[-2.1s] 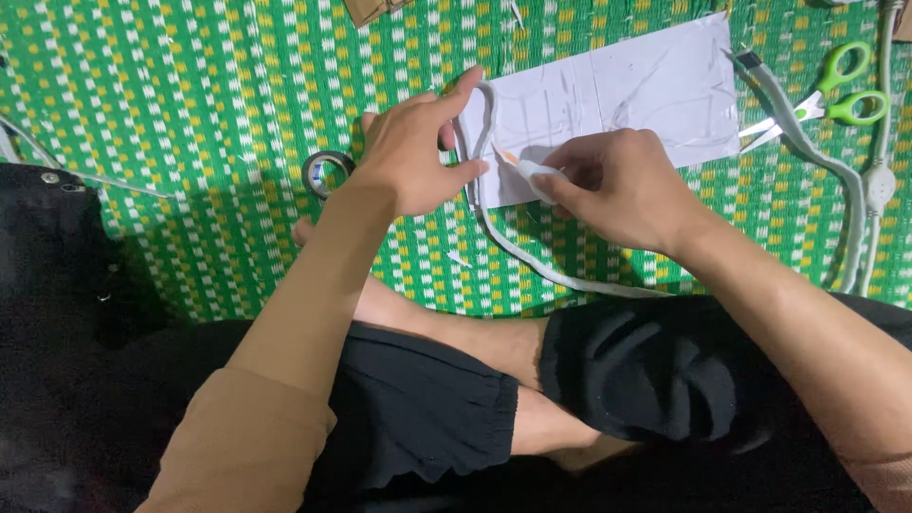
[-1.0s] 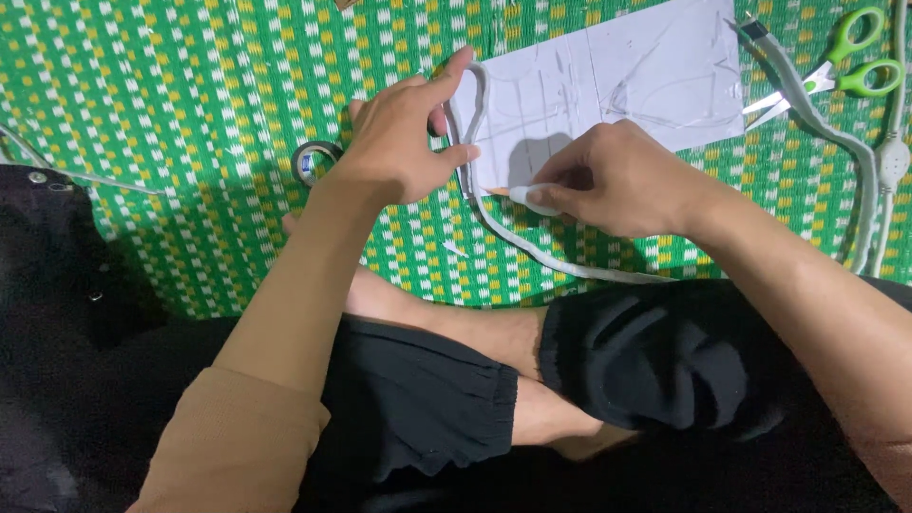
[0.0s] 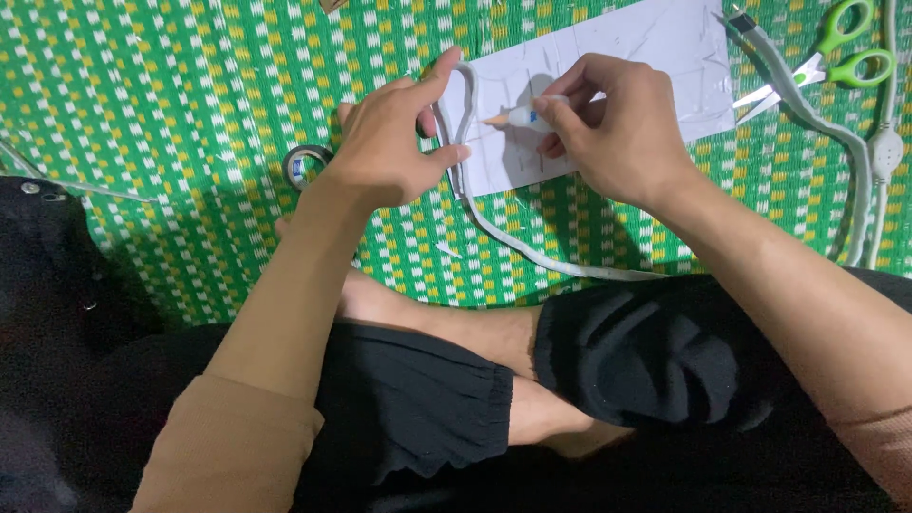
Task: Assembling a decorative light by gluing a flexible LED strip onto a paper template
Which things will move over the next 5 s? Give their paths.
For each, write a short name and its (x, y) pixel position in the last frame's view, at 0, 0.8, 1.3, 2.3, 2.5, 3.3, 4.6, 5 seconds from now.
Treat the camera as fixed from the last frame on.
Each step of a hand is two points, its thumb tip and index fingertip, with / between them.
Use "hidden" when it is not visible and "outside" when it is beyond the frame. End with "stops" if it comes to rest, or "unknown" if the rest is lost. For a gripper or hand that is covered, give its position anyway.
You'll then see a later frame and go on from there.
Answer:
small white glue bottle with orange nozzle: (530, 117) (536, 96) (543, 94) (541, 118) (531, 121) (494, 122) (475, 120) (469, 112)
right hand: (543, 107)/(553, 112) (533, 97)/(543, 86) (547, 99)/(558, 93) (546, 125)/(554, 117) (535, 133)/(542, 115) (491, 128)/(496, 114) (471, 152)/(472, 142) (467, 134)/(480, 152)

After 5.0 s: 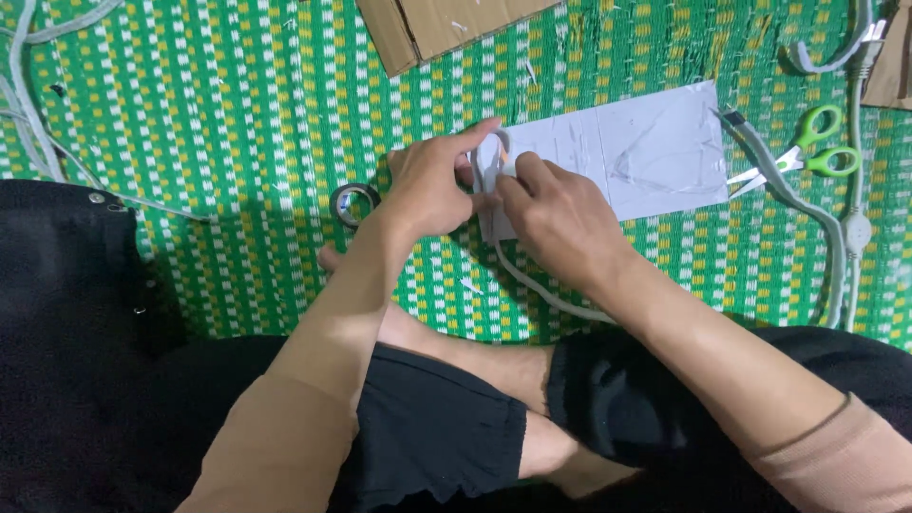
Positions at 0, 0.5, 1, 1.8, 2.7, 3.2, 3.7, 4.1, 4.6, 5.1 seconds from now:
small white glue bottle with orange nozzle: (513, 167) (499, 172) (509, 176) (564, 157) (544, 233) (556, 219) (551, 231) (567, 206) (584, 178) (564, 189)
left hand: (497, 202)/(494, 124) (498, 204)/(496, 127) (492, 204)/(495, 126) (498, 201)/(495, 125) (492, 203)/(503, 119) (492, 203)/(503, 121) (490, 203)/(501, 121) (491, 204)/(500, 121) (514, 208)/(500, 118) (507, 209)/(498, 112)
right hand: (509, 185)/(518, 201) (499, 181)/(505, 188) (516, 180)/(512, 181) (570, 161)/(571, 146) (549, 242)/(545, 227) (559, 224)/(563, 212) (551, 236)/(554, 230) (568, 212)/(575, 206) (593, 188)/(600, 169) (574, 201)/(572, 185)

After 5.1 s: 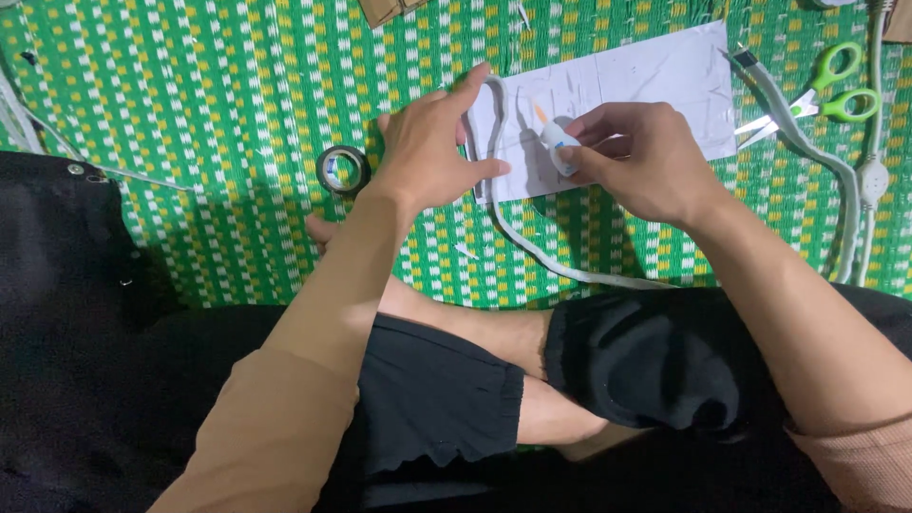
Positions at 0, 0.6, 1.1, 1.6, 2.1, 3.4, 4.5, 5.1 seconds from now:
small white glue bottle with orange nozzle: (560, 147) (568, 157) (527, 165) (531, 151) (599, 132) (589, 81) (615, 105) (593, 41)
green-handled scissors: (808, 103) (808, 103) (808, 103) (808, 103) (808, 103) (808, 103) outside (645, 135)
long flexible white LED strip: (509, 231) (517, 232) (525, 232) (533, 232) (536, 226) (578, 212) stops
white paper template: (603, 104) (603, 104) (596, 109) (598, 108) (578, 114) (648, 44) stops
left hand: (501, 172)/(488, 65) (465, 123)/(478, 69) (467, 137)/(466, 68) (467, 134)/(469, 66) (450, 112)/(452, 79) (580, 75)/(595, 86) (599, 143)/(576, 108) (583, 65)/(602, 85)
right hand: (571, 159)/(569, 142) (584, 167)/(584, 153) (544, 167)/(549, 150) (532, 157)/(538, 150) (623, 121)/(602, 127) (685, 124)/(654, 104) outside (604, 188)/(628, 171)

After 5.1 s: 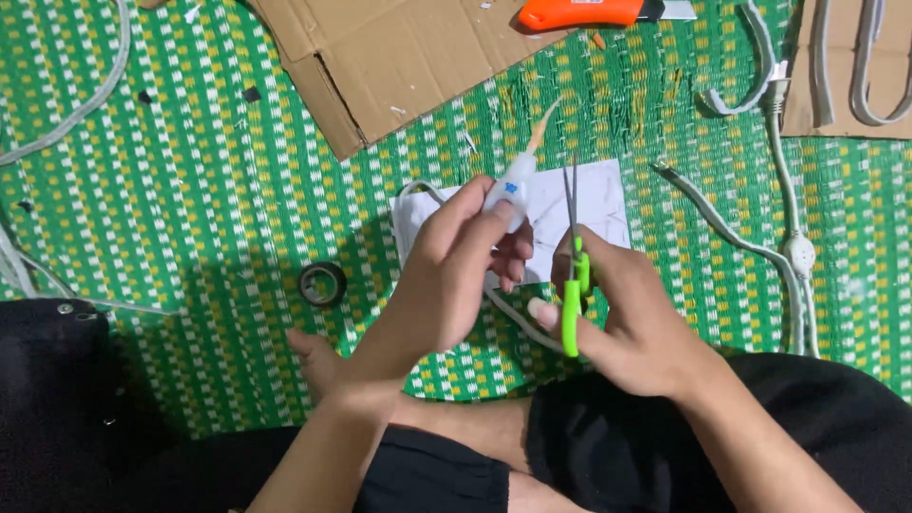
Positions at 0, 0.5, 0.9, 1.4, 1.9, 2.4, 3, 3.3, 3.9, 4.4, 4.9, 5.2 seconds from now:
small white glue bottle with orange nozzle: (510, 191) (541, 220) (531, 219) (505, 219) (509, 223) (506, 221) (510, 223) (510, 222) (512, 222) (515, 208) (511, 214) (515, 217)
green-handled scissors: (576, 254) (612, 248) (616, 246) (599, 259) (609, 258) (603, 256) (609, 259) (604, 257) (613, 255) (610, 255) (605, 259) (593, 262)
left hand: (503, 213)/(525, 223) (528, 248)/(524, 253) (522, 238)/(536, 245) (530, 225)/(543, 205) (531, 229)/(544, 209) (528, 225)/(542, 208) (530, 228)/(547, 213) (531, 227)/(549, 211) (534, 228)/(551, 213) (527, 222)/(543, 186) stops
right hand: (540, 312)/(563, 291) (588, 290)/(591, 307) (599, 290)/(602, 305) (578, 313)/(570, 305) (589, 308)/(579, 310) (583, 302)/(572, 308) (611, 317)/(562, 306) (588, 303)/(567, 304) (609, 308)/(569, 303) (602, 303)/(570, 306) (597, 311)/(578, 307) (577, 311)/(562, 301)

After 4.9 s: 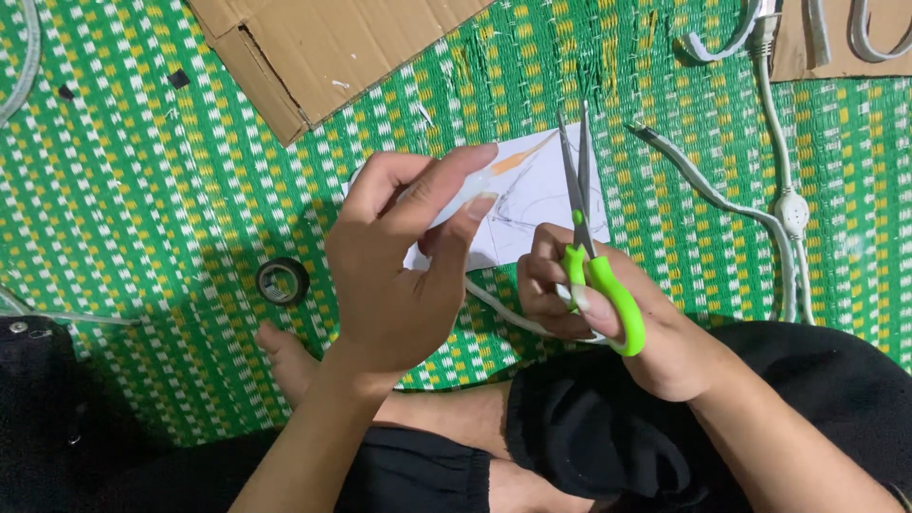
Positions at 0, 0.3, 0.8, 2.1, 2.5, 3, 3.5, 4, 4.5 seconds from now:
small white glue bottle with orange nozzle: (467, 194) (473, 197) (476, 201) (479, 218) (478, 218) (481, 217) (481, 213) (478, 212) (409, 199)
green-handled scissors: (581, 237) (569, 240) (570, 230) (589, 239) (592, 243) (599, 238) (591, 236) (585, 238) (625, 195)
left hand: (486, 204)/(492, 156) (491, 208)/(496, 158) (497, 212)/(501, 159) (499, 225)/(500, 180) (497, 225)/(502, 181) (498, 223)/(507, 182) (496, 221)/(505, 178) (495, 218)/(503, 174) (435, 190)/(442, 156)
right hand: (567, 302)/(551, 293) (548, 299)/(536, 287) (541, 281)/(542, 291) (570, 306)/(561, 296) (586, 315)/(571, 302) (589, 305)/(575, 299) (575, 300)/(568, 295) (570, 293)/(569, 311) (634, 238)/(664, 190)

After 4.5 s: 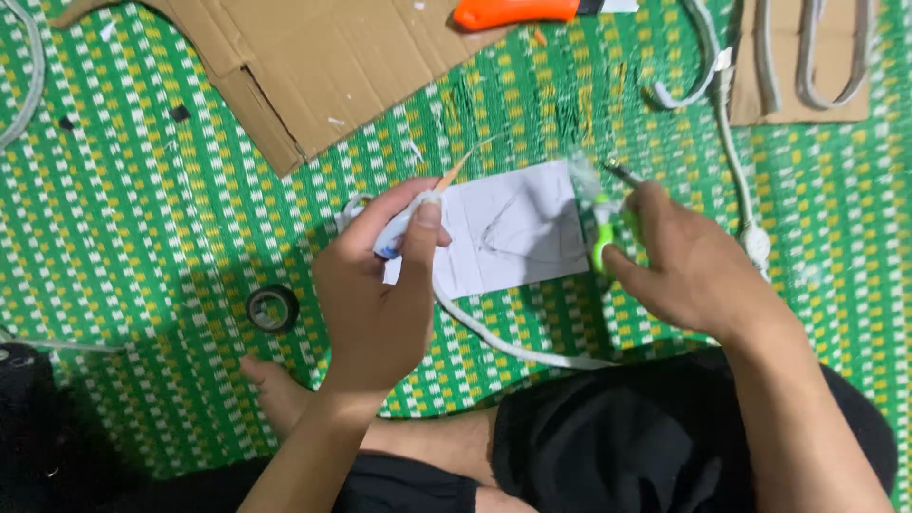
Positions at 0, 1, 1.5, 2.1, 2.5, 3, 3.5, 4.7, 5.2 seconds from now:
small white glue bottle with orange nozzle: (408, 224) (368, 215) (362, 211) (367, 227) (368, 231) (378, 242) (381, 240) (373, 251) (389, 260)
green-handled scissors: (600, 221) (553, 202) stops
orange utility knife: (534, 10) (493, 21) (539, 38) (424, 247) (438, 238) (429, 247) (427, 248) (425, 248) (412, 245)
left hand: (433, 216)/(438, 186) (386, 197)/(400, 168) (372, 195)/(394, 175) (392, 207)/(396, 190) (394, 213)/(396, 193) (407, 225)/(402, 208) (401, 223)/(403, 207) (393, 217)/(394, 197) (405, 222)/(409, 210)
right hand: (610, 262)/(635, 219) outside/(539, 51) (584, 78)/(577, 67) (504, 285)/(501, 270) (505, 279)/(507, 264) (504, 282)/(503, 271) (505, 284)/(499, 277) (503, 278)/(504, 270) (503, 281)/(494, 282)

